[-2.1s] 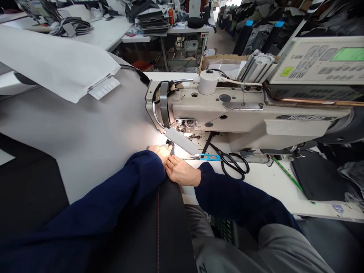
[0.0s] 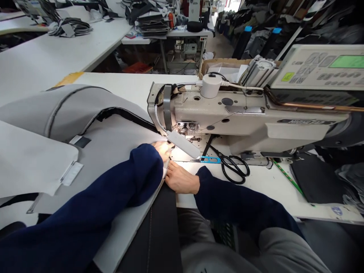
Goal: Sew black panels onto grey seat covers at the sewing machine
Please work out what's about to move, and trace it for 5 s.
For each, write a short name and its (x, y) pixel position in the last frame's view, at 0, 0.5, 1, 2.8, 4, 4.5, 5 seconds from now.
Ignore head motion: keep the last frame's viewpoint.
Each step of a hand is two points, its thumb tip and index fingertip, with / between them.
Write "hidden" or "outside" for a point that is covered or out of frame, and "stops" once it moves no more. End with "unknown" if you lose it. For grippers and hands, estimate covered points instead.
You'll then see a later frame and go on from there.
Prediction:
grey seat cover with black panels: (97, 155) (99, 156) (102, 154) (99, 174) (101, 163) (107, 151) (109, 142)
right hand: (167, 180)/(167, 178) (169, 175)/(167, 168) (174, 178)/(168, 166) (160, 210)/(158, 208) unknown

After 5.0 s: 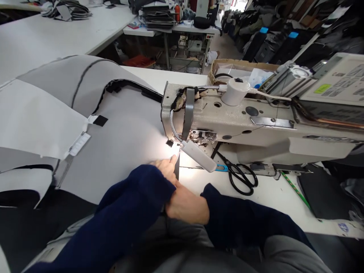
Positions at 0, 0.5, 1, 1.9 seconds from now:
grey seat cover with black panels: (108, 144) (104, 142) (107, 140) (107, 136)
left hand: (171, 170)/(175, 155) (173, 166)/(176, 157) (179, 164)/(181, 159) (160, 177)/(171, 175)

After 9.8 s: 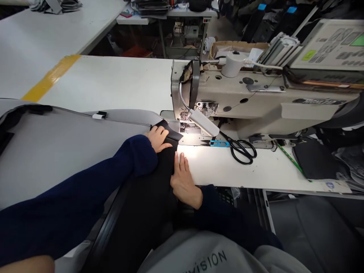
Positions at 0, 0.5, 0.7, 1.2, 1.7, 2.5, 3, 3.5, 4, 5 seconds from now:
grey seat cover with black panels: (74, 155) (83, 154) (81, 151) (81, 151) (84, 147) (86, 147) (91, 150) (98, 152) (108, 152) (98, 157)
large black scissors: (237, 146) (237, 146) (237, 146) (237, 146) (237, 146) (237, 146) (237, 146) (237, 146) (239, 151) (249, 155)
left hand: (171, 143)/(167, 132) (165, 149)/(162, 138) (170, 140)/(166, 138) (172, 130)/(174, 127) (174, 129)/(171, 127) (178, 129)/(177, 123) (177, 152)/(178, 137) (182, 143)/(180, 130) (188, 144)/(185, 145) (187, 145)/(185, 149)
right hand: (173, 178)/(171, 173) (172, 177)/(170, 176) (172, 178)/(171, 180) (172, 180)/(171, 181) (173, 182)/(172, 182) (179, 177)/(178, 180) (175, 181)/(171, 175) (185, 170)/(180, 169) (221, 135)/(217, 136) (189, 172)/(189, 178)

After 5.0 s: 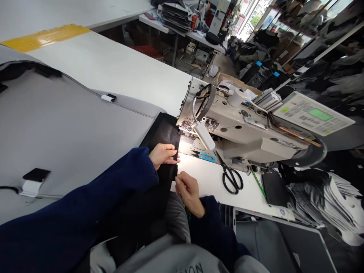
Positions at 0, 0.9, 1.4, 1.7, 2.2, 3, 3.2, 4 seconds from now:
grey seat cover with black panels: (85, 140) (82, 137) (79, 131) (79, 132) (80, 135) (82, 131) (86, 124) (91, 119)
left hand: (180, 152)/(177, 154) (169, 134)/(168, 138) (176, 134)/(173, 136) (176, 133)/(173, 132) (175, 154)/(172, 142) (166, 162)/(170, 154) (170, 156)/(168, 156) (165, 167)/(172, 159)
right hand: (177, 177)/(175, 184) (174, 188)/(165, 170) (163, 184)/(157, 176) (167, 182)/(163, 179) (162, 203)/(161, 197) (161, 189)/(161, 187) (162, 181)/(164, 182) (167, 159)/(165, 161)

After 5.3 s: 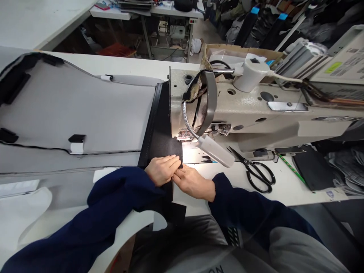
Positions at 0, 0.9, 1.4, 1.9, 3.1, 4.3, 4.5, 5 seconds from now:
grey seat cover with black panels: (88, 133) (92, 122) (85, 133) stops
narrow black strap: hidden hidden hidden hidden (222, 175) (206, 189) (194, 172) (181, 149)
left hand: (171, 169)/(180, 162) (179, 161)/(181, 155) (194, 194)/(197, 188) (203, 190)/(207, 187) (212, 195)/(205, 199) (206, 191)/(202, 189) (190, 175)/(189, 178) (179, 149)/(180, 152)
right hand: (174, 177)/(172, 177) (207, 146)/(203, 139) (205, 137)/(207, 133) (216, 143)/(213, 142) (247, 169)/(236, 164) (214, 191)/(216, 194) (201, 172)/(198, 172) (181, 156)/(178, 157)

